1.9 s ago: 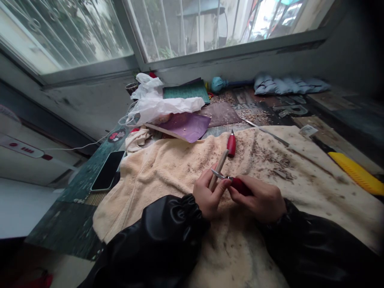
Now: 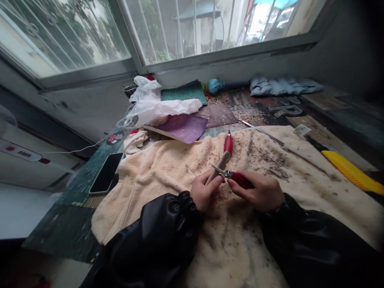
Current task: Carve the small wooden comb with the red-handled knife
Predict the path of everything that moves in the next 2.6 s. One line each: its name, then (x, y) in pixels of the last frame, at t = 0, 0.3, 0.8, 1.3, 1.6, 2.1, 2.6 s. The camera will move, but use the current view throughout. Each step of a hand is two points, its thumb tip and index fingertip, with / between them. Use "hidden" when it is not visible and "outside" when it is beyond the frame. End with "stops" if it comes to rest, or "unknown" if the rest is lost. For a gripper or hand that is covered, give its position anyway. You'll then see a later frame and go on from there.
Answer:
red-handled carving knife: (234, 177) (249, 164) (231, 183) (231, 183) (231, 181) (234, 177) (237, 177)
left hand: (223, 176)/(224, 182) (226, 182)/(229, 188) (222, 183)/(225, 181) (228, 182)/(226, 183) (226, 180)/(225, 182) (224, 178)/(225, 180) (228, 185)/(226, 174)
right hand: (230, 182)/(234, 180) (242, 168)/(249, 170) (229, 188)/(235, 189) (228, 188)/(233, 188) (228, 186)/(234, 185) (231, 179)/(237, 179) (234, 181)/(240, 182)

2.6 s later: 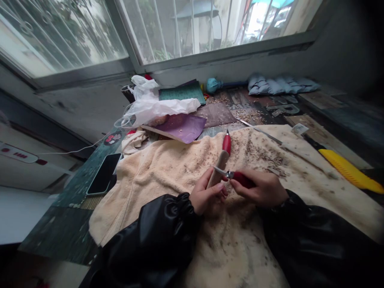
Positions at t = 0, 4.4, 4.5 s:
red-handled carving knife: (235, 176) (228, 183) (228, 183)
left hand: (226, 185)/(225, 173) (220, 177)/(217, 170) (220, 177)/(217, 171)

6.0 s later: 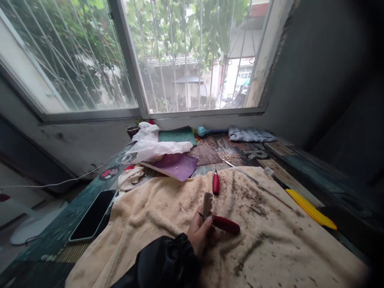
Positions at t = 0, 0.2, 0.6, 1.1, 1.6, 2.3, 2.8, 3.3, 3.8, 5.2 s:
red-handled carving knife: (220, 222) (217, 220) (214, 214) (220, 213) (220, 217) (219, 217) (223, 211) (223, 213) (221, 219) (228, 209)
left hand: (212, 216)/(209, 206) (210, 213)/(209, 211) (207, 210)/(206, 208) (214, 217)/(212, 216) (210, 224)/(212, 222) (212, 221)/(213, 214) (213, 225)/(215, 215) (213, 228)/(216, 218) (213, 228)/(217, 218) (210, 220)/(203, 198)

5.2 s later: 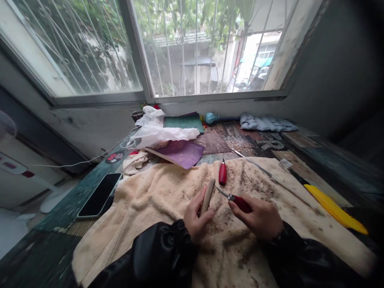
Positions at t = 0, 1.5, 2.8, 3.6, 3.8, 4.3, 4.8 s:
red-handled carving knife: (235, 201) (228, 210) (227, 209) (226, 212) (227, 212) (227, 211) (227, 209)
left hand: (214, 211)/(208, 188) (217, 209)/(202, 187) (215, 207)/(200, 186) (214, 211)/(205, 192) (216, 212)/(203, 186) stops
right hand: (230, 204)/(242, 209) (225, 215)/(236, 219) (222, 214)/(236, 218) (223, 216)/(236, 221) (222, 217)/(235, 222) (222, 216)/(236, 221) (222, 214)/(236, 218)

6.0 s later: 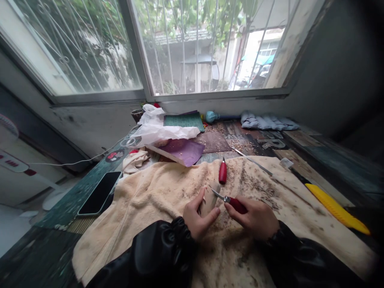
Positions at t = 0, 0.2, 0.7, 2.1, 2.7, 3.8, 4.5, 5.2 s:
red-handled carving knife: (230, 202) (226, 211) (227, 211) stops
left hand: (218, 209)/(205, 188) (217, 210)/(203, 185) (218, 210)/(202, 185) (218, 208)/(203, 186) (216, 206)/(200, 186) (218, 208)/(208, 208) (218, 207)/(208, 210) (218, 204)/(210, 208)
right hand: (225, 206)/(238, 212) (221, 215)/(235, 219) (223, 215)/(236, 218) (223, 213)/(236, 219) (219, 211)/(235, 218) (221, 215)/(235, 219) (220, 213)/(234, 219) (221, 211)/(234, 219)

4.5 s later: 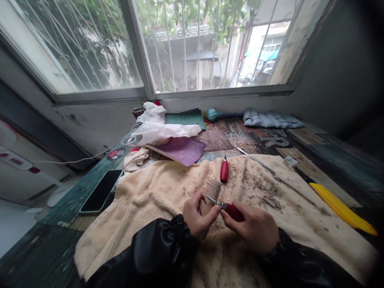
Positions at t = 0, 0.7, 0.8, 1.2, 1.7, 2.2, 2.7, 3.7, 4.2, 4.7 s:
small wooden comb: (209, 202) (208, 201) (208, 201) (207, 200) (206, 201) (205, 201) (206, 202) (209, 210) (215, 219) (214, 193)
red-handled carving knife: (227, 208) (228, 207) (228, 207) (228, 207) (228, 207) (226, 205) (228, 208) (243, 188) (247, 192) (249, 199)
left hand: (219, 206)/(208, 209) (219, 203)/(211, 207) (219, 203)/(210, 206) (220, 206)/(209, 206) (219, 203)/(208, 206) (219, 201)/(209, 203) (221, 206)/(209, 204) (209, 198)/(213, 209) (217, 208)/(233, 223) (205, 189)/(205, 188)
right hand: (221, 212)/(235, 218) (222, 210)/(235, 218) (222, 210)/(235, 217) (222, 212)/(237, 218) (222, 211)/(235, 218) (221, 209)/(233, 216) (221, 213)/(235, 219) (237, 190)/(233, 195) (235, 198)/(232, 194) (231, 208)/(233, 202)

